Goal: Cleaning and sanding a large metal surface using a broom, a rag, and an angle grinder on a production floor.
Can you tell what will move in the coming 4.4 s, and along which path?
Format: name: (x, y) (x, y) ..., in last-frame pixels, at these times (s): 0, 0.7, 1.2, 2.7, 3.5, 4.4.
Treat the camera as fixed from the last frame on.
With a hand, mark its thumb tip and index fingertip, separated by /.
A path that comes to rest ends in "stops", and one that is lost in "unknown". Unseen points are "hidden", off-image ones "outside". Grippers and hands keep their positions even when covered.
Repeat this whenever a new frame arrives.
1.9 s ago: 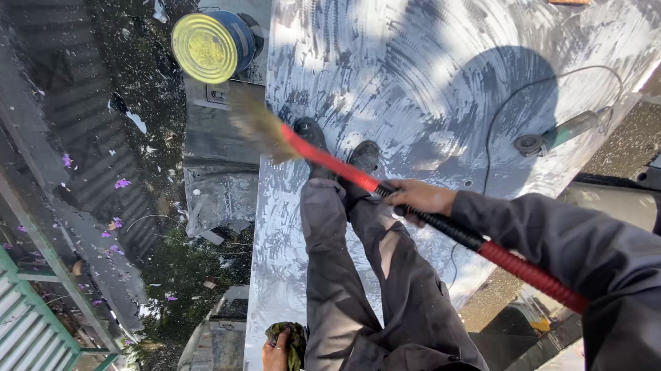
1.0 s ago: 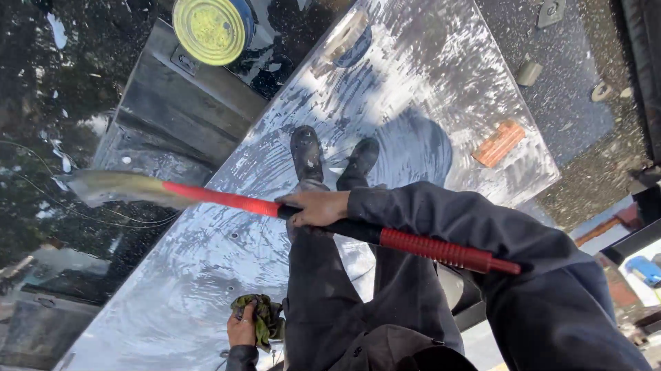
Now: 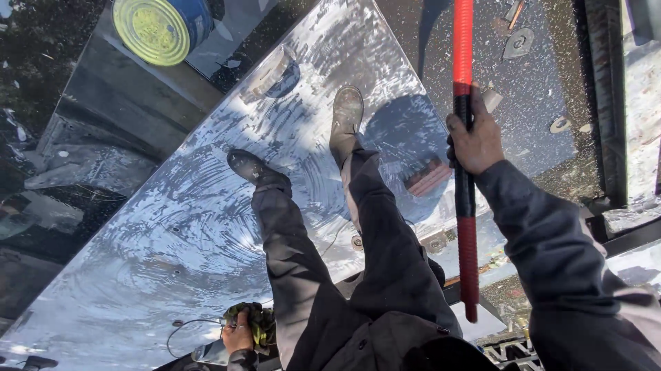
grass broom with red and black handle: (463, 62) (452, 161) (339, 217) (347, 231) (384, 248) (292, 249)
crumpled green patterned rag: (255, 324) (211, 277) (158, 241) (292, 235) (397, 215) (453, 192)
left hand: (243, 309)/(242, 314) (204, 260)/(205, 257) (158, 223)/(154, 220) (322, 227)/(312, 212) (415, 203)/(412, 201) (418, 201)/(444, 196)
right hand: (452, 119)/(476, 82) (446, 204)/(457, 181) (328, 226)/(327, 227) (323, 247)/(325, 235) (357, 284)/(355, 266) (273, 293)/(263, 287)

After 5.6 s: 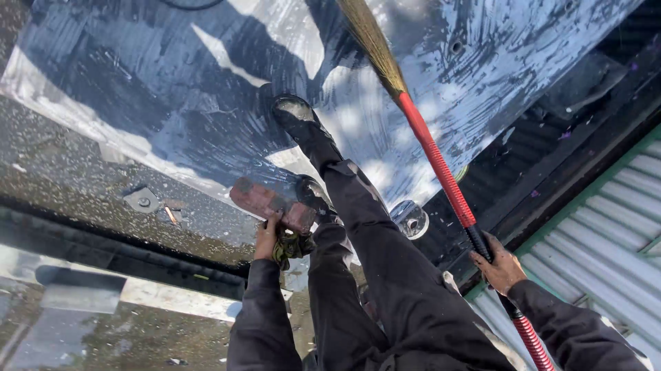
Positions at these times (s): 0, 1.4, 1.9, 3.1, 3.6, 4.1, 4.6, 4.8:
grass broom with red and black handle: (439, 165) (482, 258) (481, 229) (498, 221) (499, 261) outside (540, 110) outside
crumpled green patterned rag: (292, 245) (512, 175) (550, 122) (573, 96) (606, 73) (413, 240) (370, 273) (367, 261)
long grooved red brick: (273, 206) (528, 160) (568, 112) hidden hidden hidden (569, 79) (569, 79)
left hand: (274, 216)/(275, 219) (529, 166)/(512, 150) (573, 115)/(548, 105) (596, 88)/(575, 89) (628, 33)/(596, 51) (412, 195)/(398, 209) (374, 244)/(365, 246) (375, 243)/(377, 251)
right hand: (466, 253)/(480, 231) (482, 286)/(472, 287) (497, 245)/(482, 249) (513, 239)/(504, 243) (524, 313)/(507, 307) outside (534, 139)/(530, 139) outside

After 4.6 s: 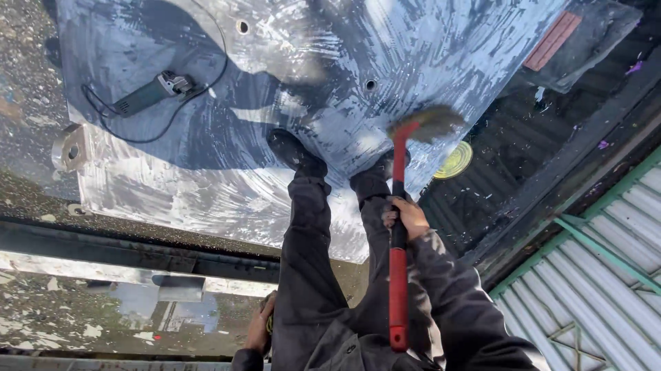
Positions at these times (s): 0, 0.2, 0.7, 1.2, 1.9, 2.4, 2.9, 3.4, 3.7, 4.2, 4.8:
grass broom with red and black handle: (399, 170) (284, 59) (263, 217) outside (198, 163) (126, 191) (99, 217) (124, 204) (46, 133) outside (26, 24)
crumpled green patterned rag: (270, 317) (262, 312) (308, 313) (336, 305) (304, 328) (276, 341) (282, 337) (277, 334) (286, 332) (247, 341) (158, 339)
left hand: (269, 299)/(277, 293) (265, 300)/(276, 300) (300, 303)/(303, 306) (335, 299)/(338, 296) (292, 311)/(301, 311) (263, 326)/(269, 323) (270, 323)/(276, 319) (264, 321)/(269, 314) (272, 316)/(278, 311) (232, 324)/(239, 319) (142, 319)/(156, 319)
right hand: (393, 199)/(391, 198) (301, 125)/(301, 108) (285, 245)/(277, 214) (317, 74)/(308, 8) (177, 269)/(171, 221) (129, 246)/(119, 230) (94, 249)/(86, 231) (103, 252)/(103, 226) (42, 242)/(19, 201) outside outside

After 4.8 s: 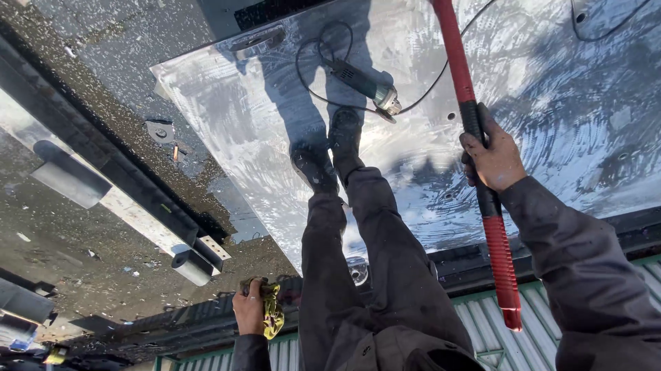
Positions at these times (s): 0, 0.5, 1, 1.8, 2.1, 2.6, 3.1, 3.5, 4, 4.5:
grass broom with red and black handle: (461, 74) (403, 126) (403, 164) (446, 224) (451, 267) (464, 184) (436, 206) (408, 187) (413, 153) (413, 153)
crumpled green patterned rag: (271, 308) (240, 286) (152, 224) (308, 111) (348, 82) (336, 81) (332, 79) (349, 169) (460, 195) outside
dark green corded angle grinder: (364, 85) (364, 85) (364, 85) (364, 85) (353, 95) (353, 92) (348, 97) (346, 140) (499, 178) outside
left hand: (256, 279)/(264, 284) (237, 254)/(241, 256) (160, 189)/(162, 200) (322, 120)/(325, 97) (367, 112)/(373, 82) (357, 106)/(364, 73) (356, 112)/(353, 92) (388, 148)/(367, 145) (629, 255)/(576, 227) unknown
right hand: (465, 145)/(477, 112) (400, 182)/(414, 154) (393, 207)/(419, 190) (442, 268)/(455, 257) (437, 304)/(445, 299) (476, 207)/(480, 197) (411, 234)/(416, 241) (391, 235)/(402, 237) (504, 185)/(488, 186) outside

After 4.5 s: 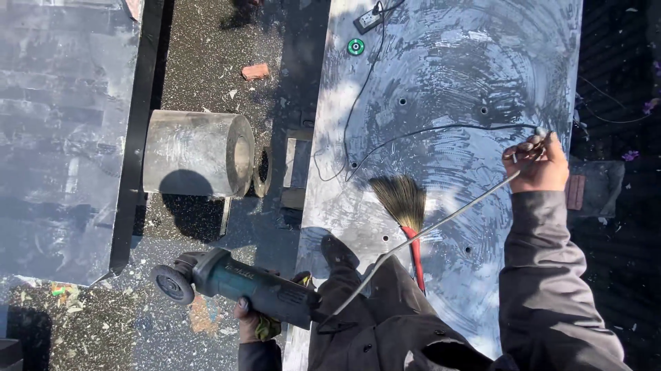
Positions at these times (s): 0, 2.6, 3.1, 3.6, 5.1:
crumpled green patterned rag: (266, 326) (312, 54) (267, 62) (193, 84) outside
dark green corded angle grinder: (246, 288) (307, 74) (250, 83) (180, 111) outside
black and white power strip: (370, 20) (363, 5) hidden hidden hidden
left hand: (242, 296)/(262, 268) (294, 60)/(315, 74) (236, 66)/(253, 69) (162, 88)/(173, 99) outside/(2, 68)
right hand: (556, 134)/(544, 137) (399, 12)/(402, 10) unknown

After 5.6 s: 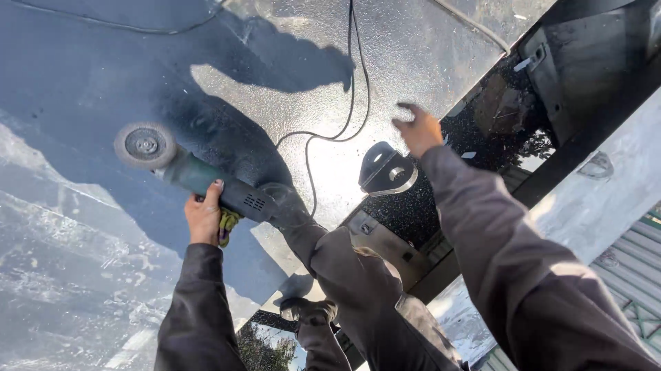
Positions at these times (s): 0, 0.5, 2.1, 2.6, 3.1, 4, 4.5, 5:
crumpled green patterned rag: (226, 225) (200, 171) (411, 355) outside (400, 362) (540, 363) (547, 301) (515, 322)
dark green corded angle grinder: (201, 179) (193, 109) hidden hidden hidden (237, 132) stops
green and gray grinding disc: (476, 279) (476, 279) (476, 279) (470, 289) (464, 299) (520, 339) (537, 281) (519, 305)
dark reddish sanding disc: (542, 252) (542, 252) hidden hidden hidden hidden (533, 262) hidden
left hand: (217, 183)/(215, 182) (194, 134)/(177, 126) (421, 338)/(416, 337) (372, 370)/(371, 364) (402, 346)/(398, 345) (543, 350)/(537, 348) (545, 287)/(538, 284) (511, 306)/(504, 303)
right hand: (397, 118)/(404, 99) (400, 280)/(401, 271) outside unknown

